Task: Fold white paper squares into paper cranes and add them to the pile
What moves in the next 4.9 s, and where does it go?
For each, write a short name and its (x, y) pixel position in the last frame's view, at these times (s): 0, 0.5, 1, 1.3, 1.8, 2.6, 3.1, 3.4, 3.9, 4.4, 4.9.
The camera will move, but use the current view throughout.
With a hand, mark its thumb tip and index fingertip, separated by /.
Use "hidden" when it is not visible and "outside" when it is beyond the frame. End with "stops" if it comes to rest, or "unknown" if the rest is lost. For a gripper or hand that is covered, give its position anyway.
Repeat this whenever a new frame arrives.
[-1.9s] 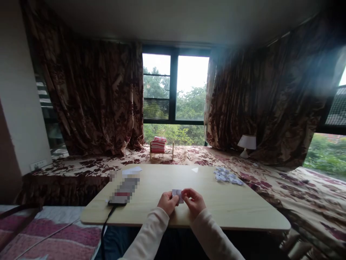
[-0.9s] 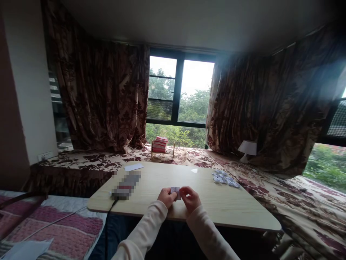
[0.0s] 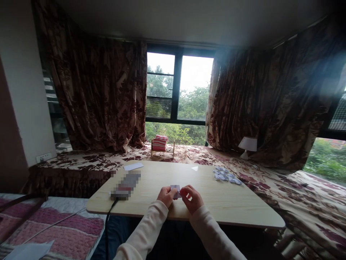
right hand: (183, 195)/(180, 194) (182, 190)/(181, 192) (179, 190)/(181, 193) (180, 189)/(180, 191) (180, 189)/(179, 188) (182, 186)/(181, 185) (181, 186)/(180, 186) (181, 187)/(180, 189) (180, 189)/(180, 191) (181, 189)/(179, 188) unknown

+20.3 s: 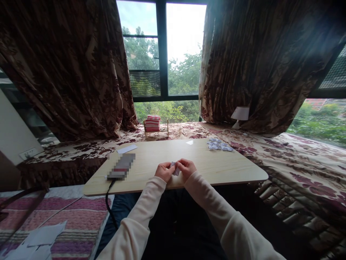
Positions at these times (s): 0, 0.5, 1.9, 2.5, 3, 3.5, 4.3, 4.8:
folded white paper: (175, 168) (168, 161) (178, 161) (180, 177) stops
left hand: (177, 163)/(177, 163) (168, 158)/(169, 158) (172, 162)/(171, 158) (178, 186)/(182, 183) (178, 188)/(182, 184) (179, 186)/(182, 184) stops
right hand: (175, 162)/(174, 161) (173, 161)/(173, 162) (181, 158)/(180, 158) (185, 181)/(184, 184) (185, 184)/(182, 184) (184, 182)/(183, 185) (181, 181)/(185, 181) (181, 182)/(184, 181)

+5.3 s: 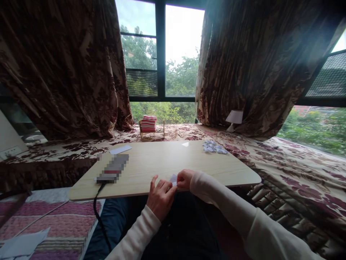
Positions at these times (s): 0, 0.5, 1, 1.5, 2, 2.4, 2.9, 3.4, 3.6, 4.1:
left hand: (173, 190)/(179, 188) (173, 189)/(178, 188) (174, 192)/(178, 187) (171, 195)/(178, 187) (171, 192)/(178, 188) (170, 195)/(178, 187) (169, 192)/(177, 184) (172, 175)/(169, 178) (171, 174)/(169, 177) (173, 178)/(170, 179)
right hand: (175, 185)/(178, 185) (187, 192)/(178, 188) (185, 193)/(177, 190) (186, 194)/(176, 188) (186, 195)/(178, 187) (187, 193)/(178, 185) (186, 191)/(177, 185) (181, 175)/(183, 176) (179, 175)/(181, 178) (179, 179)/(178, 177)

